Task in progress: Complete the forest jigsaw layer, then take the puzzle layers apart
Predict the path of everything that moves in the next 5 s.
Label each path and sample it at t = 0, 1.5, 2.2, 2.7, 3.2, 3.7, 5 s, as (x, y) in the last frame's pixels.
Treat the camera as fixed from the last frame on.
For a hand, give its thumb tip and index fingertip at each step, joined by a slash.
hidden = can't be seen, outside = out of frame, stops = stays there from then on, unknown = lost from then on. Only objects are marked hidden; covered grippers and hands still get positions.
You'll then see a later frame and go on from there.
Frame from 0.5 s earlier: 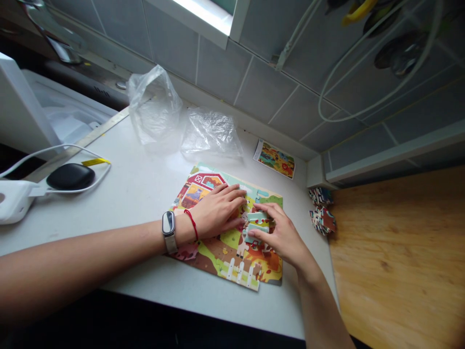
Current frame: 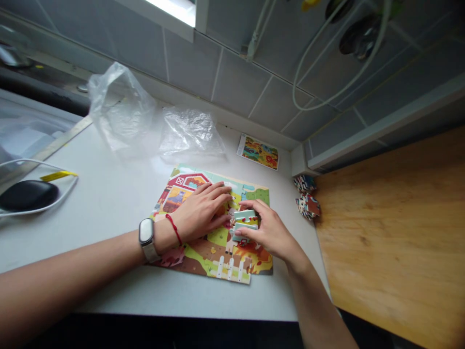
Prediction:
stack of green and yellow jigsaw pieces: (245, 224) (262, 235) (259, 202) (261, 203) (256, 201) (260, 201) (257, 191)
left hand: (230, 216)/(232, 201) (235, 236)/(244, 224) (229, 270)/(244, 258) (229, 253)/(248, 248) (220, 229)/(213, 221) (247, 212)/(256, 210) (240, 206)/(258, 192)
right hand: (236, 231)/(236, 207) (258, 254)/(264, 232) (254, 210)/(254, 188) (256, 209)/(255, 191) (251, 206)/(253, 190) (259, 194)/(257, 184) unknown

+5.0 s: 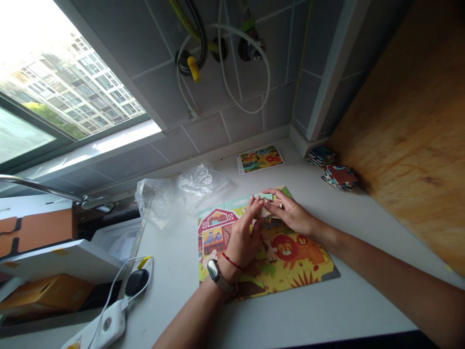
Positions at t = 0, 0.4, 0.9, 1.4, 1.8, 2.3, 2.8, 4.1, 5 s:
stack of green and yellow jigsaw pieces: (264, 200) (270, 196) stops
left hand: (259, 220)/(263, 201) (249, 216)/(248, 197) (264, 238)/(248, 195) (244, 211)/(246, 206) (242, 207)/(243, 207) (262, 242)/(255, 201) (260, 241)/(257, 204) (262, 256)/(263, 238) (263, 270)/(271, 234)

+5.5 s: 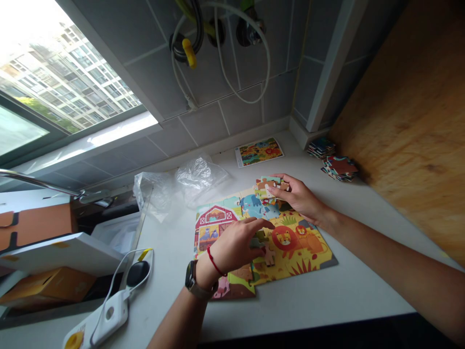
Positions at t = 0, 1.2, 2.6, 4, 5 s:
stack of green and yellow jigsaw pieces: (270, 187) (255, 205) (260, 214) (262, 199) (207, 188)
clear plastic bag: (201, 178) (201, 178) (201, 178) (201, 178) (171, 185)
left hand: (261, 251)/(273, 229) (245, 201)/(230, 193) (263, 224)/(247, 188) (202, 199)/(198, 186) (194, 206)/(178, 184)
right hand: (266, 187)/(267, 179) (255, 212)/(248, 195) (255, 229)/(246, 198) (247, 204)/(247, 193) unknown

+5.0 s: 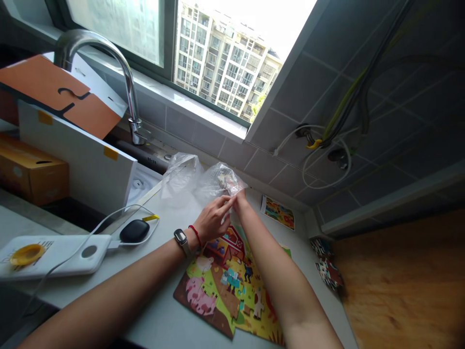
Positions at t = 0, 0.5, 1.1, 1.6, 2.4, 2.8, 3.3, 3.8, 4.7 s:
stack of green and yellow jigsaw pieces: (230, 206) (215, 189) stops
stack of green and brown jigsaw pieces: hidden hidden (257, 296) (255, 295) (241, 280) (246, 276) (245, 278) (246, 275) (246, 282)
left hand: (228, 215)/(241, 195) (232, 217)/(240, 198) (237, 230)/(239, 226) (237, 242)/(238, 234) (239, 239)/(236, 230) stops

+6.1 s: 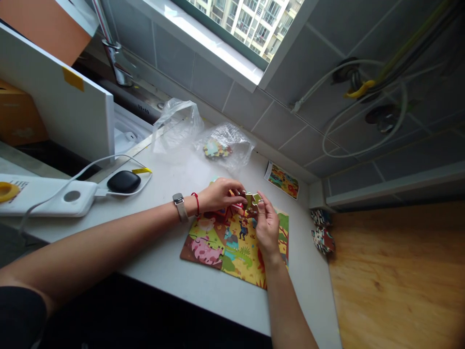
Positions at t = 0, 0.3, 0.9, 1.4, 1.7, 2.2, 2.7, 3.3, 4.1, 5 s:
stack of green and brown jigsaw pieces: (251, 202) (248, 195) (237, 173) (239, 173) (239, 175) (238, 173) (247, 188) (258, 194) (257, 198) (258, 199)
left hand: (246, 200)/(244, 198) (245, 196)/(247, 182) (237, 174)/(231, 172) (239, 176)/(230, 173) (239, 176)/(231, 173) (239, 175)/(230, 172) (244, 188)/(237, 184) (234, 204)/(242, 177) (233, 205)/(240, 187) (235, 206)/(238, 195)
right hand: (260, 201)/(256, 192) (273, 201)/(263, 188) (236, 213)/(244, 186) (252, 197)/(252, 192) (240, 214)/(245, 201) (239, 213)/(251, 205) (259, 187)/(255, 183) (256, 195)/(262, 190) (256, 199)/(259, 190) (256, 200)/(259, 189)

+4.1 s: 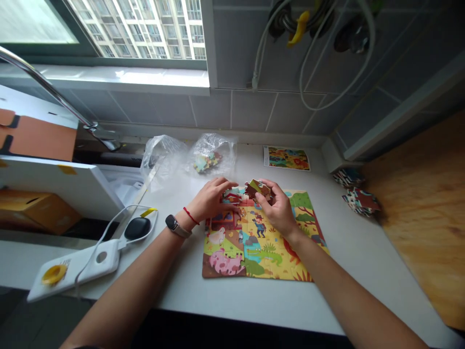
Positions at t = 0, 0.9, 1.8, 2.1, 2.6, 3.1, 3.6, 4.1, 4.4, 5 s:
farm jigsaw puzzle layer: (224, 240) (227, 240) (237, 251) (234, 259) stops
stack of green and brown jigsaw pieces: (258, 191) (260, 191) (243, 202) (246, 206) (246, 207) (244, 201) (250, 197) (247, 197) (249, 196) (262, 184)
left hand: (239, 208)/(238, 187) (240, 208)/(239, 195) (250, 207)/(247, 189) (254, 222)/(256, 190) (257, 232)/(257, 188) (237, 208)/(247, 196) (239, 202)/(253, 188) (245, 201)/(245, 179) (248, 226)/(247, 176) (247, 208)/(246, 181)
right hand: (256, 193)/(258, 181) (257, 193)/(257, 181) (243, 208)/(236, 194) (239, 213)/(232, 201) (236, 211)/(231, 206) (241, 201)/(238, 187) (247, 196)/(245, 184) (245, 201)/(243, 185) (248, 197)/(246, 185) (266, 183)/(267, 175)

